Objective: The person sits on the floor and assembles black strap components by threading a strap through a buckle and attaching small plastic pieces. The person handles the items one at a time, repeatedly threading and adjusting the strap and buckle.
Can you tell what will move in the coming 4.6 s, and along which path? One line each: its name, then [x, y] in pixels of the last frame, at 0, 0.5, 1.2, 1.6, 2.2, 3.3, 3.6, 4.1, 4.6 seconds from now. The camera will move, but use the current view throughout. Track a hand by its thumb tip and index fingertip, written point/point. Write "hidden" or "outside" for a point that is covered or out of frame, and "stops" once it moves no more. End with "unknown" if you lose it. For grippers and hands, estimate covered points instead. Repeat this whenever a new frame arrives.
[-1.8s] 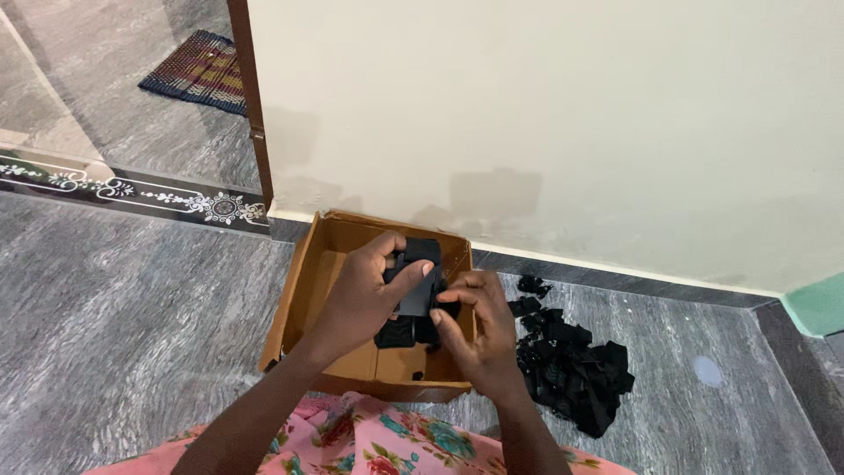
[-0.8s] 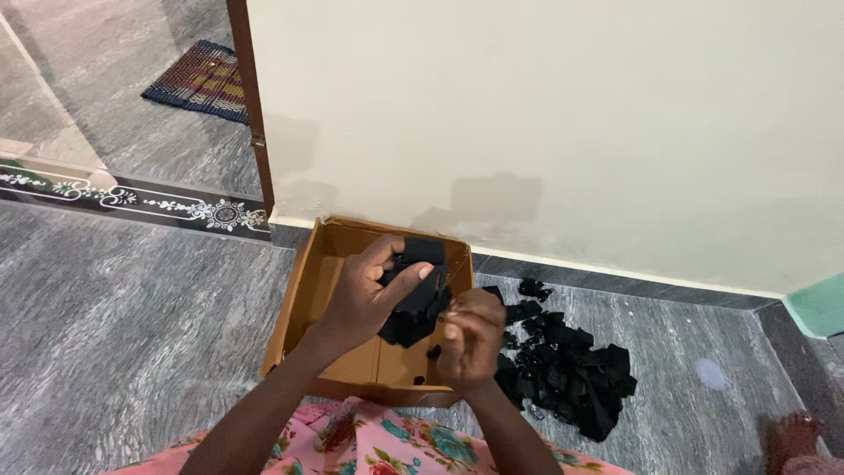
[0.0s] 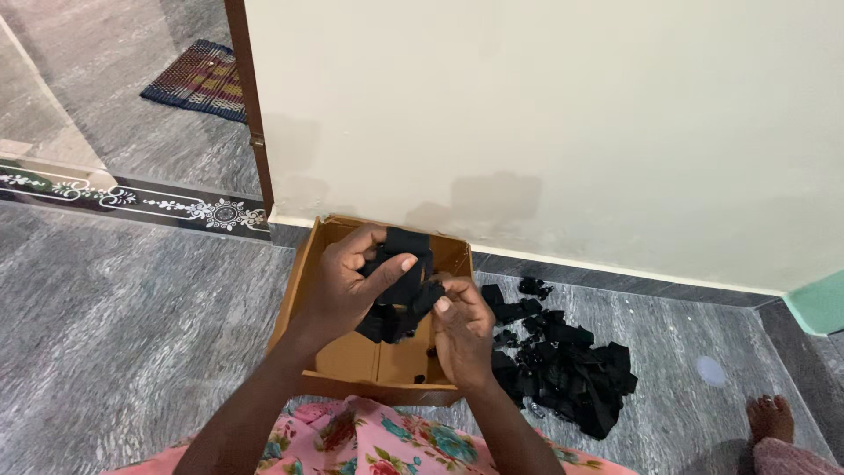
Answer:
black strap assembly with buckle: [401, 285] [413, 299] [422, 306] [422, 291] [431, 307] [420, 309] [424, 308] [432, 320] [432, 322]
left hand: [407, 260]/[408, 249] [421, 280]/[418, 265] [433, 298]/[421, 276] [417, 264]/[413, 253] [430, 303]/[410, 294] [430, 267]/[425, 265] [432, 272]/[427, 269] [437, 284]/[427, 282] [444, 291]/[430, 282]
right hand: [446, 303]/[440, 293] [447, 308]/[444, 301] [442, 318]/[448, 305] [440, 304]/[451, 275] [445, 301]/[449, 304] [478, 277]/[470, 267] [465, 286]/[461, 281] [460, 294]/[458, 292] [463, 294]/[456, 291]

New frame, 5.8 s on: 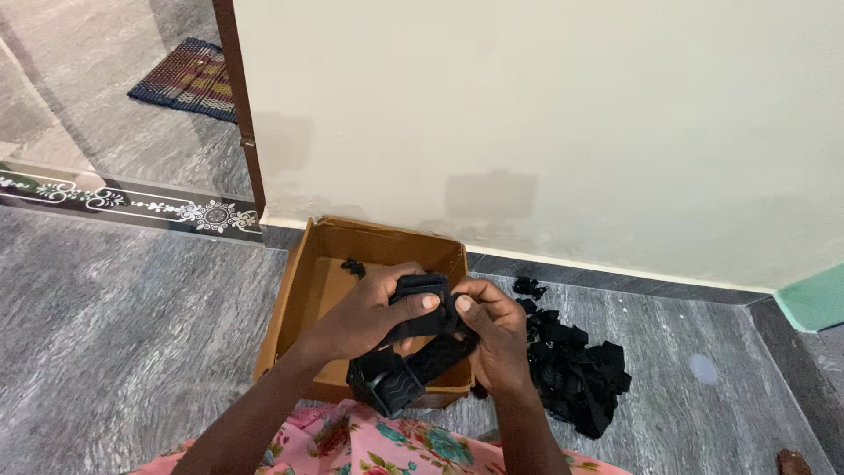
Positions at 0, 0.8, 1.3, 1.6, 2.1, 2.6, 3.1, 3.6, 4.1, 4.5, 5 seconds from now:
black strap assembly with buckle: [417, 336] [410, 331] [409, 326] [395, 308] [399, 314] [401, 310] [414, 325] [422, 326] [423, 322] [423, 329] [421, 339]
left hand: [433, 298]/[428, 306] [428, 297]/[419, 305] [426, 282]/[423, 287] [416, 267]/[416, 273] [430, 284]/[424, 283] [420, 279]/[414, 273] [429, 287]/[419, 287] [433, 296]/[423, 290] [438, 301]/[429, 295] [438, 304]/[431, 293] [439, 307]/[433, 308]
right hand: [464, 300]/[457, 298] [463, 305]/[458, 298] [447, 308]/[440, 298] [431, 309]/[458, 296] [458, 295]/[456, 286] [452, 293]/[443, 283] [454, 302]/[449, 296] [449, 310]/[455, 295] [451, 304]/[451, 299] stops

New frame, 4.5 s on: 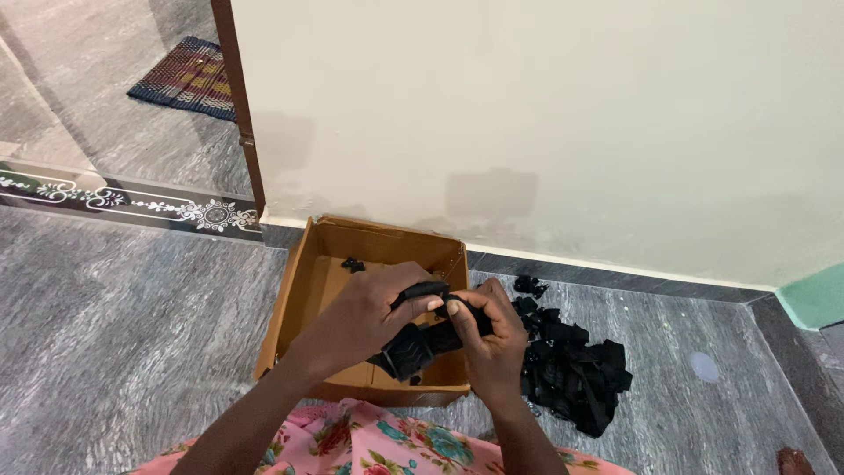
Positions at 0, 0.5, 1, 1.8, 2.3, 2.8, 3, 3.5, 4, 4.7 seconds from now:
black strap assembly with buckle: [423, 329] [421, 339] [416, 334] [406, 325] [406, 316] [417, 321] [418, 322] [421, 329] [424, 333] [414, 337]
left hand: [438, 304]/[431, 292] [439, 306]/[434, 308] [434, 305]/[427, 311] [433, 291]/[424, 283] [423, 278]/[419, 279] [429, 283]/[425, 280] [431, 285]/[428, 281] [439, 302]/[435, 293] [444, 312]/[436, 299] [434, 300]/[432, 302]

